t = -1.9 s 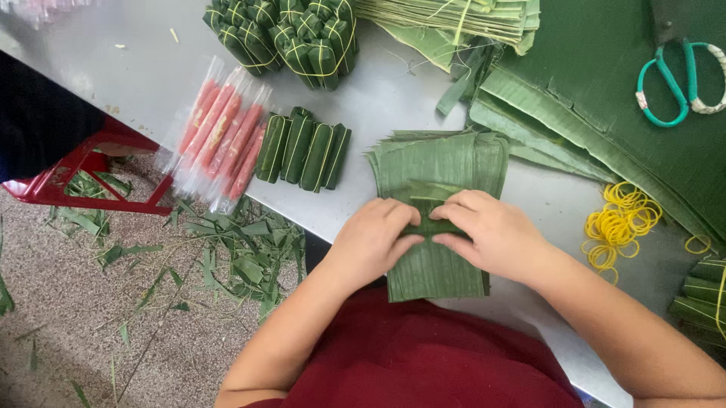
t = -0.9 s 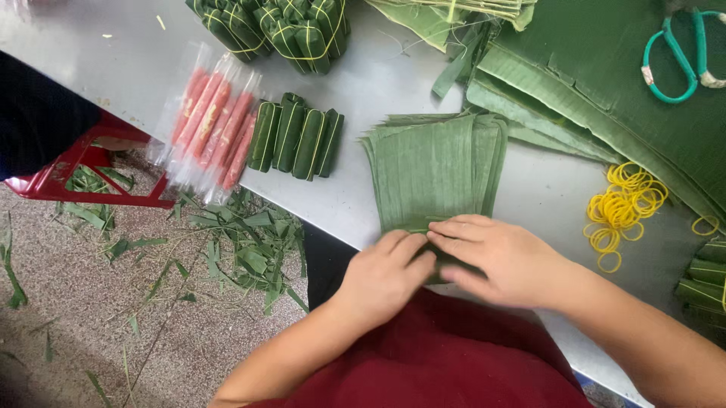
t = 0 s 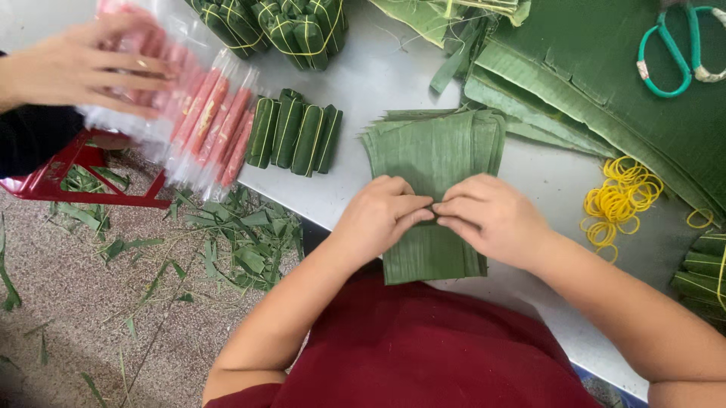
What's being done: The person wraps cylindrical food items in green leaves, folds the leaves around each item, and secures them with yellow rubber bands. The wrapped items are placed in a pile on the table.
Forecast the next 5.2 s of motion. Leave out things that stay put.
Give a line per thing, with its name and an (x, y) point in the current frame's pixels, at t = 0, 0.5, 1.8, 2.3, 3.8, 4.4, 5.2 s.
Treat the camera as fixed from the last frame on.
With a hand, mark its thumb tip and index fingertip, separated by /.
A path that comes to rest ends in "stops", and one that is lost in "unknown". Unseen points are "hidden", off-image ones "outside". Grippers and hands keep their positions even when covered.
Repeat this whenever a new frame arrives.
banana leaf roll: (433, 211) (420, 183) (419, 225) (445, 250) (474, 269) (480, 275) (450, 247)
left hand: (428, 218)/(426, 202) (416, 194)/(410, 177) (421, 234)/(431, 209) (439, 296)/(437, 189) (455, 292)/(482, 238) (478, 298)/(472, 235) (445, 286)/(429, 205)
right hand: (442, 225)/(440, 206) (429, 196)/(426, 176) (444, 254)/(440, 194) (454, 287)/(456, 223) (481, 259)/(471, 250) (554, 219)/(553, 206) (547, 227)/(548, 218)

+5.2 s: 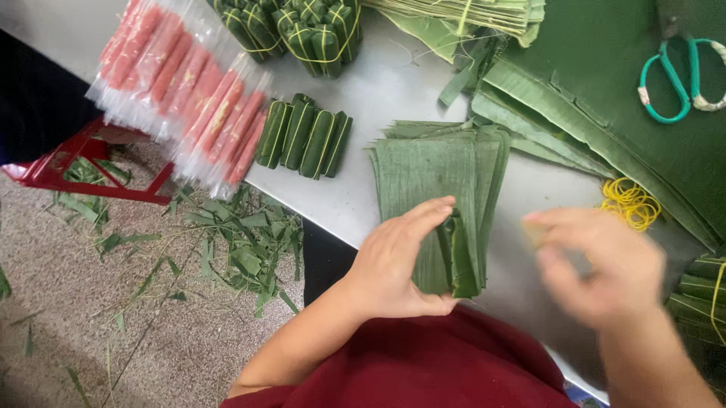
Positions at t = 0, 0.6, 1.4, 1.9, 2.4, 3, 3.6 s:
banana leaf roll: (461, 254) (433, 269) (386, 243) (390, 243) (402, 229) (398, 257) (406, 256)
yellow rubber band: (533, 235) (492, 251) (423, 225) (422, 235) (395, 239) (445, 210) (434, 252)
left hand: (451, 292)/(444, 211) (430, 303)/(420, 220) (375, 286)/(396, 198) (382, 292)/(408, 200) (402, 274)/(394, 183) (428, 268)/(371, 226) (418, 299)/(416, 202)
right hand: (553, 240)/(554, 233) (495, 245)/(484, 244) (430, 238)/(431, 232) (437, 228)/(435, 230) (424, 285)/(427, 282) (461, 228)/(434, 186) (433, 241)/(415, 217)

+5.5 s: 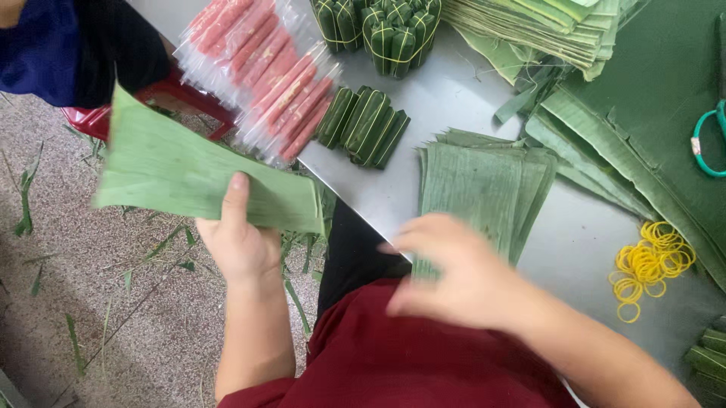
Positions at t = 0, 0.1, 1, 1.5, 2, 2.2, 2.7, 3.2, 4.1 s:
banana leaf wrap: (204, 168) (223, 177) (442, 246) (431, 271) (421, 247) (509, 203) (462, 218) (460, 218) (466, 224)
pink sausage in plastic sleeve: hidden hidden hidden hidden hidden hidden hidden (370, 189) (461, 245)
left hand: (251, 182)/(232, 158) (288, 204)/(273, 175) (420, 238)/(440, 234) (425, 248)/(436, 243) (325, 213)/(342, 221) (238, 204)/(249, 205) (292, 110)/(283, 98) (376, 199)/(374, 167) (443, 263)/(448, 241)
right hand: (436, 286)/(427, 248) (389, 287)/(387, 234) (458, 241)/(440, 218) (435, 249)/(442, 230) (446, 241)/(447, 230) (506, 215)/(502, 196) (446, 259)/(430, 238) (443, 263)/(439, 222) (474, 263)/(480, 245)

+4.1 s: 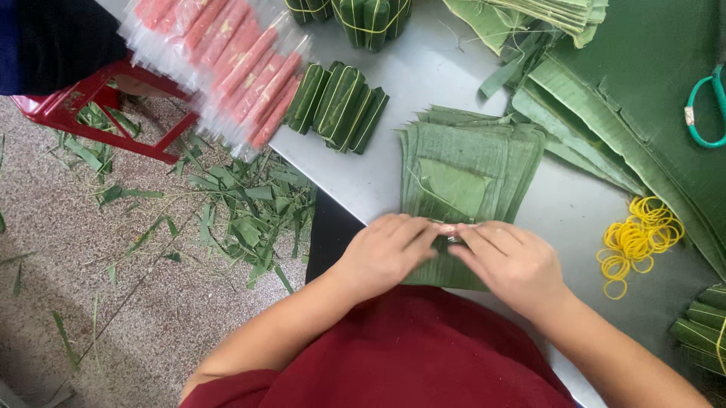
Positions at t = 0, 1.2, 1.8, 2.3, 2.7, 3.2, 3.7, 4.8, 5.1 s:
banana leaf wrap: (449, 207) (447, 199) (442, 237) (448, 224) (448, 222) (443, 193) (445, 177) (442, 230) (445, 267)
left hand: (426, 250)/(430, 227) (419, 285)/(429, 267) (410, 279)/(421, 264) (433, 231)/(440, 217) (436, 238)/(443, 219) (435, 209)/(433, 190) (437, 189)/(436, 155) (433, 278)/(434, 189) (441, 267)/(454, 218)
right hand: (459, 248)/(464, 229) (456, 220)/(452, 198) (455, 295)/(442, 230) (455, 244)/(458, 220) (449, 242)/(452, 218) (452, 207)/(453, 187) (455, 192)/(465, 152) (439, 268)/(440, 213) (432, 278)/(424, 232)

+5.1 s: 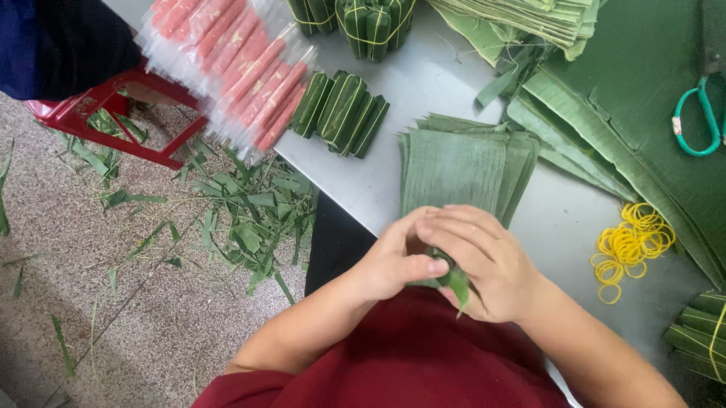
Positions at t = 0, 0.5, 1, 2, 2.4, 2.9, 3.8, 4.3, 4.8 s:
banana leaf wrap: (447, 267) (453, 274) (443, 244) (464, 281) (457, 265) (486, 268) (423, 219) (444, 238) (433, 265)
yellow rubber band: hidden hidden hidden hidden hidden (513, 246) (428, 253) (468, 253) (458, 259)
left hand: (443, 268)/(455, 221) (444, 285)/(468, 231) (444, 279)/(453, 217) (468, 316)/(456, 234) (457, 308)/(457, 210) (472, 318)/(495, 220) (420, 242)/(435, 184) (455, 278)/(426, 198) (421, 314)/(447, 213)
right hand: (434, 278)/(427, 232) (445, 285)/(435, 269) (458, 267)/(459, 230) (527, 244)/(518, 235) (657, 232)/(660, 233) (536, 254)/(538, 246) (445, 297)/(441, 276) (458, 268)/(431, 235) (466, 227)/(444, 230)

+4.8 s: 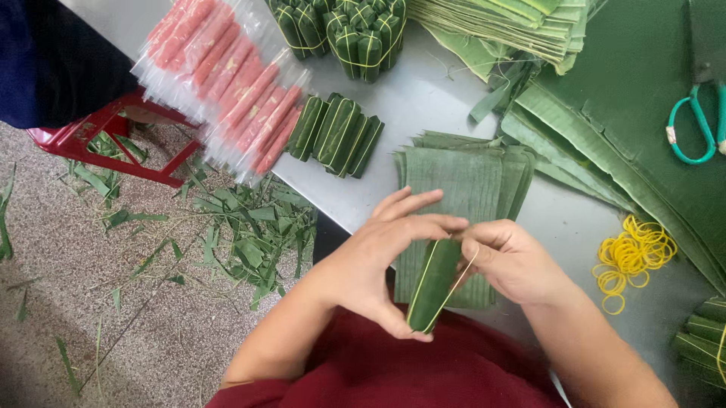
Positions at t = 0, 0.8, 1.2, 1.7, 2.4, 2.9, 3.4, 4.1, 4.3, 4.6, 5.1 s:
bunch of leaf-wrapped rolls: (335, 135) (343, 129) (363, 150) (438, 213) (431, 239) (340, 255) (346, 247) stops
left hand: (424, 333)/(445, 232) (344, 121)/(318, 98) (367, 177)/(330, 118) (448, 265)/(404, 157) (436, 275)/(410, 196) (370, 274)/(303, 234) (376, 266)/(309, 228) stops
right hand: (466, 243)/(444, 246) (359, 121)/(366, 102) (358, 213)/(379, 107) (435, 277)/(477, 155) (436, 273)/(421, 198) (374, 267)/(324, 195) (643, 241)/(658, 238) (657, 250)/(671, 248) (660, 248)/(666, 248) (673, 243)/(679, 237) (662, 239)/(666, 232)

